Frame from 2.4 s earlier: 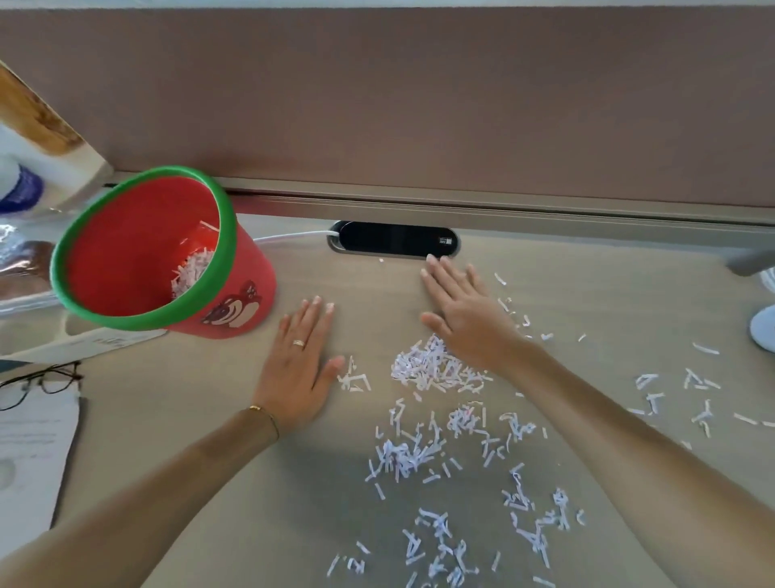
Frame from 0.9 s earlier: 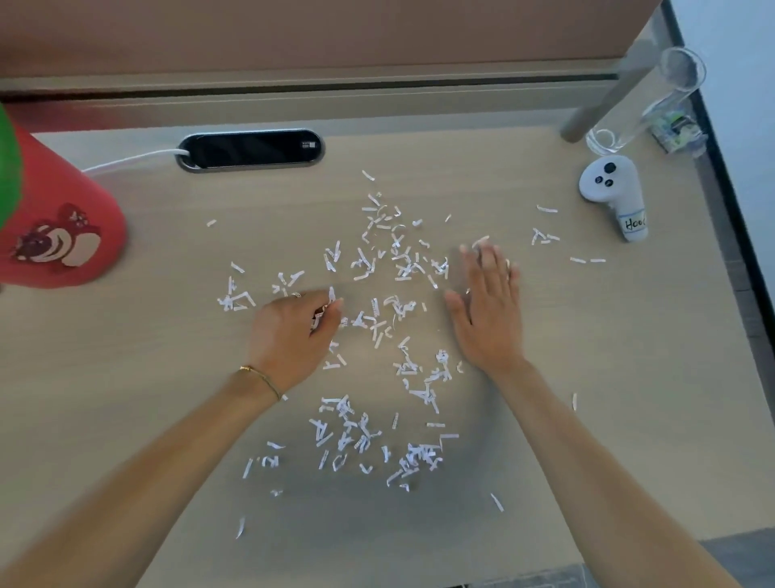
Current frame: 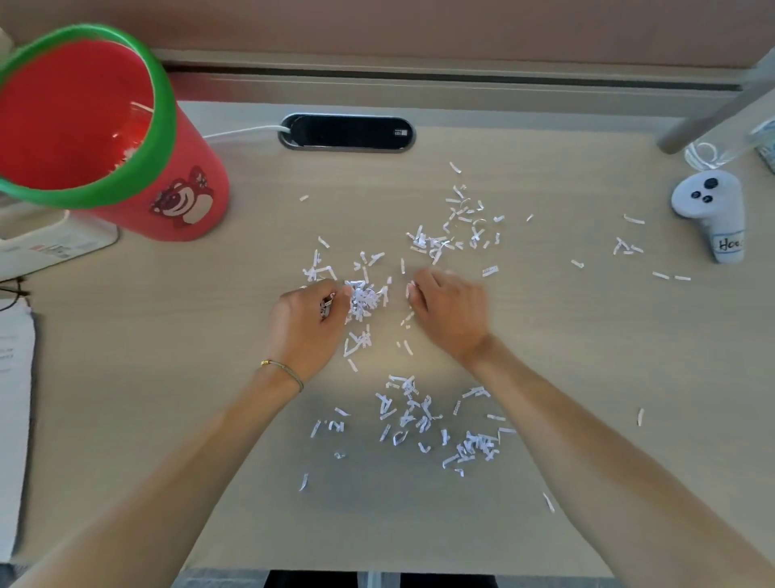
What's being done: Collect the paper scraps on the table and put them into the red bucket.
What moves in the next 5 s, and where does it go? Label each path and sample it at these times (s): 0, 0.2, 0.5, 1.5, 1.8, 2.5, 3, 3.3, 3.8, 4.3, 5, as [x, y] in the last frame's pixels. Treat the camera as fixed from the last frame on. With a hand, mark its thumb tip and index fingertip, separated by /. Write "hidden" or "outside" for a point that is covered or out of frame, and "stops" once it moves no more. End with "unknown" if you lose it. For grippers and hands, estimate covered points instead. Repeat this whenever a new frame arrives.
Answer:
white shredded paper scraps: [367, 301] [369, 300] [369, 295] [198, 99] [213, 115] [181, 142] [369, 301] [369, 301] [369, 301] [423, 368] [420, 348]
left hand: [344, 287]/[338, 317] [339, 287]/[328, 317] [312, 267]/[288, 302] outside [58, 33]/[39, 77] outside/[28, 60] outside/[7, 55] [24, 185]/[24, 97] [291, 469]/[252, 415] [483, 454]/[430, 390] [410, 367]/[366, 308]
right hand: [420, 283]/[426, 292] [422, 304]/[426, 325] [406, 289]/[420, 294] outside [67, 6]/outside [42, 39]/[42, 41] [49, 109]/[50, 115] [149, 177]/[131, 153] [416, 394]/[383, 376] [557, 456]/[551, 409] [447, 398]/[473, 339]

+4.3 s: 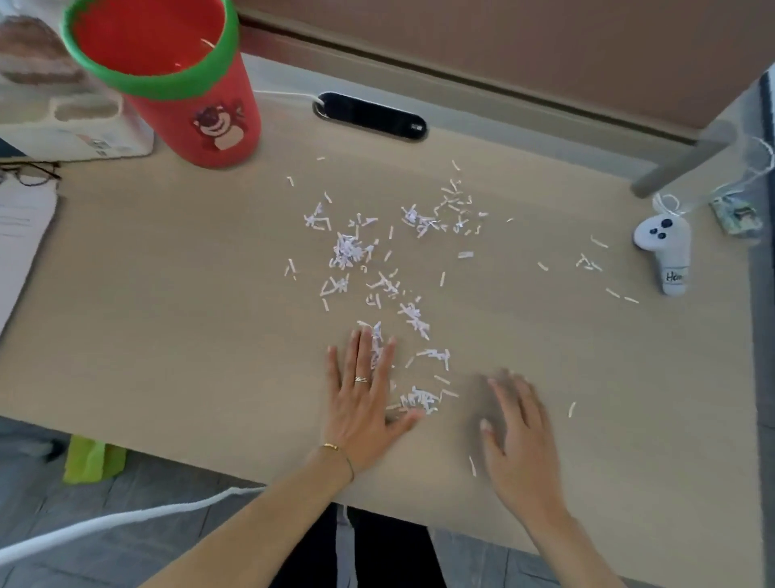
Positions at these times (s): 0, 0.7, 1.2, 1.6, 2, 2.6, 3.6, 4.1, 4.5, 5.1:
white shredded paper scraps: [387, 327] [389, 312] [390, 293] [389, 288] [384, 307] [384, 294] [381, 256] [268, 79] [241, 49] [238, 85]
left hand: [422, 406]/[388, 341] [375, 314]/[349, 254] [371, 280]/[342, 217] [353, 259]/[347, 212] [386, 312]/[388, 252] [365, 252]/[348, 266] [316, 217]/[300, 242] [153, 1]/[127, 38] outside [123, 8]/[149, 14]
right hand: [488, 421]/[492, 381] [403, 355]/[436, 307] [419, 253]/[437, 217] [422, 201]/[432, 179] [394, 311]/[396, 276] [376, 301]/[399, 261] [388, 212]/[405, 229] outside outside outside

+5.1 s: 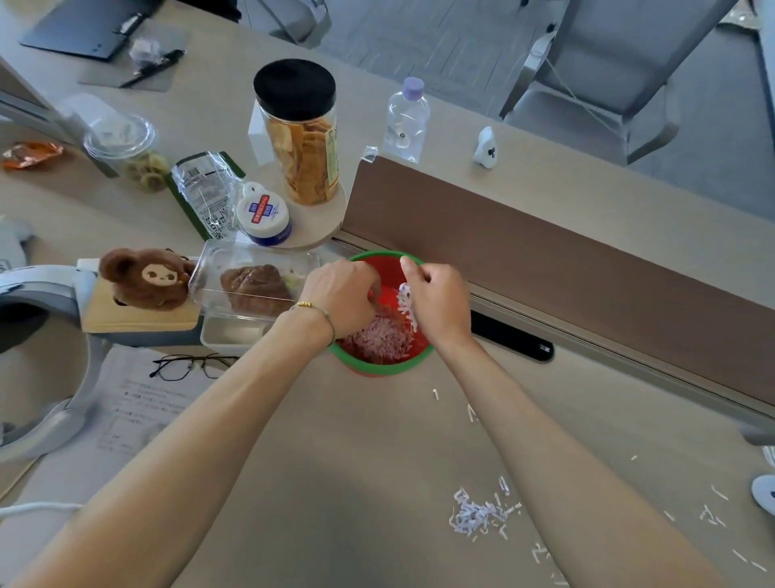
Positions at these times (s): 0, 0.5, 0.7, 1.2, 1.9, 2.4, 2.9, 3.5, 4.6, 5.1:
white shredded paper scraps: [404, 306] [480, 516] [480, 516] [480, 516] [505, 523] [534, 517] [512, 502] [517, 509] [521, 517] [537, 527]
left hand: [366, 295]/[379, 291] [351, 310]/[381, 291] [371, 328]/[401, 310] [451, 433]/[439, 384] [577, 532]/[573, 482] [546, 464]/[533, 421] [648, 542]/[640, 497] [538, 540]/[535, 494] [500, 541]/[496, 490] [527, 542]/[534, 506]
right hand: [407, 256]/[426, 297] [396, 293]/[385, 303] [452, 329]/[421, 306] [555, 449]/[538, 420] [693, 526]/[710, 500] [588, 493]/[600, 457] [737, 573]/[763, 551] [548, 522]/[562, 483] [537, 513]/[554, 481] [538, 560]/[573, 524]

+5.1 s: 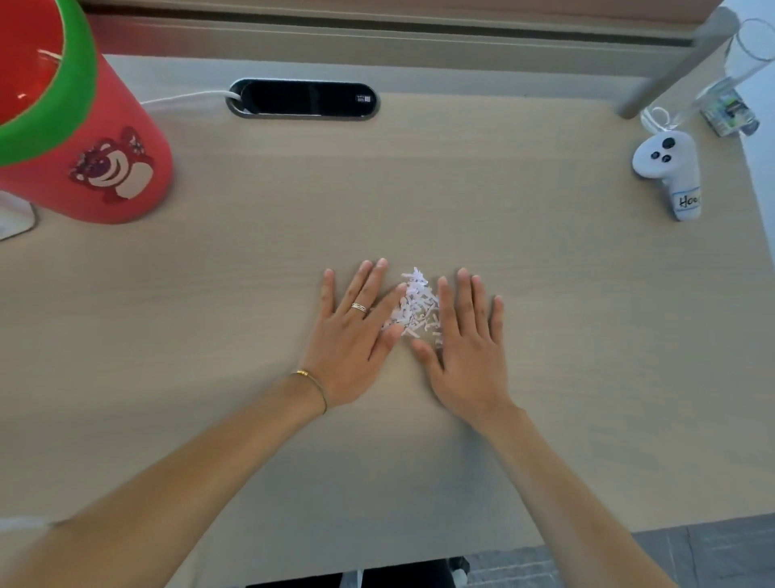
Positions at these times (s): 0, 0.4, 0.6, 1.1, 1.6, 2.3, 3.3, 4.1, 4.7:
white shredded paper scraps: [415, 306] [407, 288] [396, 290] [477, 302] [483, 310] [450, 263] [109, 38] [105, 112] [439, 308]
left hand: [393, 321]/[398, 283] [335, 307]/[338, 271] [343, 312]/[337, 272] [439, 320]/[402, 259] [448, 319]/[426, 286] [405, 225]/[395, 263] outside outside outside
right hand: [414, 333]/[447, 282] [391, 284]/[407, 267] [394, 291]/[398, 290] [479, 249]/[496, 274] [494, 257]/[492, 271] [441, 208]/[467, 225] outside outside outside

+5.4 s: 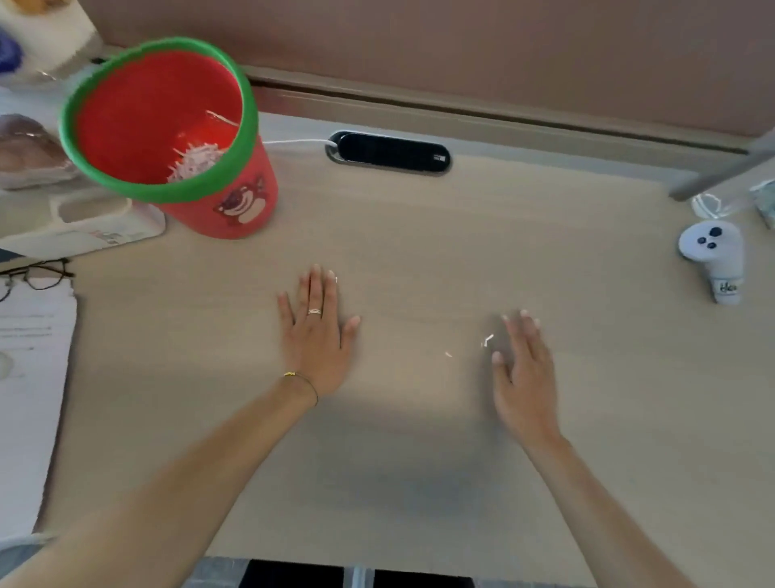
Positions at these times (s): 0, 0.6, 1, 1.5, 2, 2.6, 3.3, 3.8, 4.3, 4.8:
white shredded paper scraps: [487, 342] [487, 342] [487, 342] [462, 353] [502, 367] [517, 371] [397, 220] [181, 88] [187, 129] [191, 161]
left hand: [351, 316]/[327, 278] [430, 378]/[440, 337] [440, 375]/[465, 320] [398, 371]/[422, 324] [431, 352]/[422, 358] [462, 331]/[439, 342] [324, 198]/[316, 236] [94, 86]/[77, 128] [188, 121]/[206, 134] [411, 346]/[417, 348]
right hand: [501, 355]/[509, 320] [489, 376]/[490, 354] [485, 356]/[483, 367] [465, 353]/[470, 362] [495, 356]/[508, 379] [516, 367]/[536, 377] [402, 214]/[411, 237] [154, 66]/[202, 111] [244, 94]/[213, 111] [518, 357]/[526, 378]

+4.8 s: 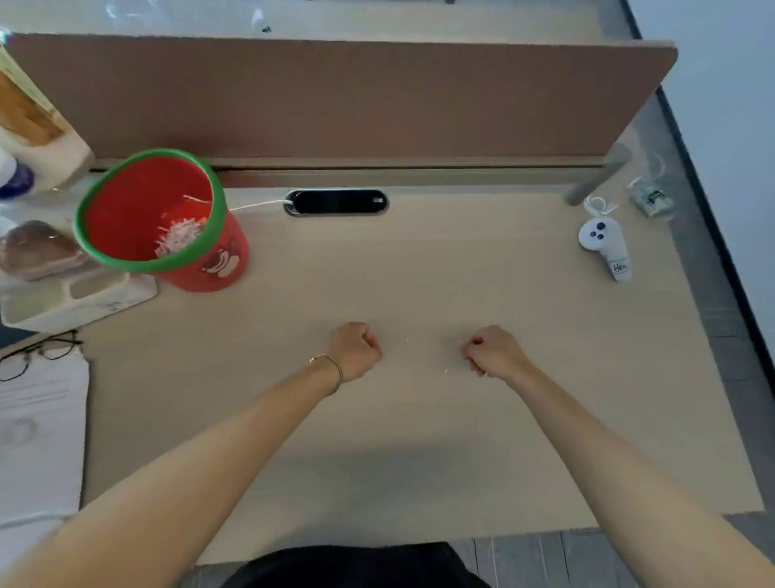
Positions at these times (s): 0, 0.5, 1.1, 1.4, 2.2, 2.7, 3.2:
left hand: [373, 353]/[377, 353] [390, 333]/[384, 345] [401, 336]/[402, 334] [395, 334]/[397, 340] [369, 323]/[371, 342] [199, 240]/[201, 257] [100, 221]/[96, 243]
right hand: [462, 348]/[469, 363] [457, 389]/[452, 380] [468, 365]/[472, 380] [467, 354]/[473, 372] [433, 306]/[440, 322] [252, 219]/[249, 241] [152, 175]/[177, 196]

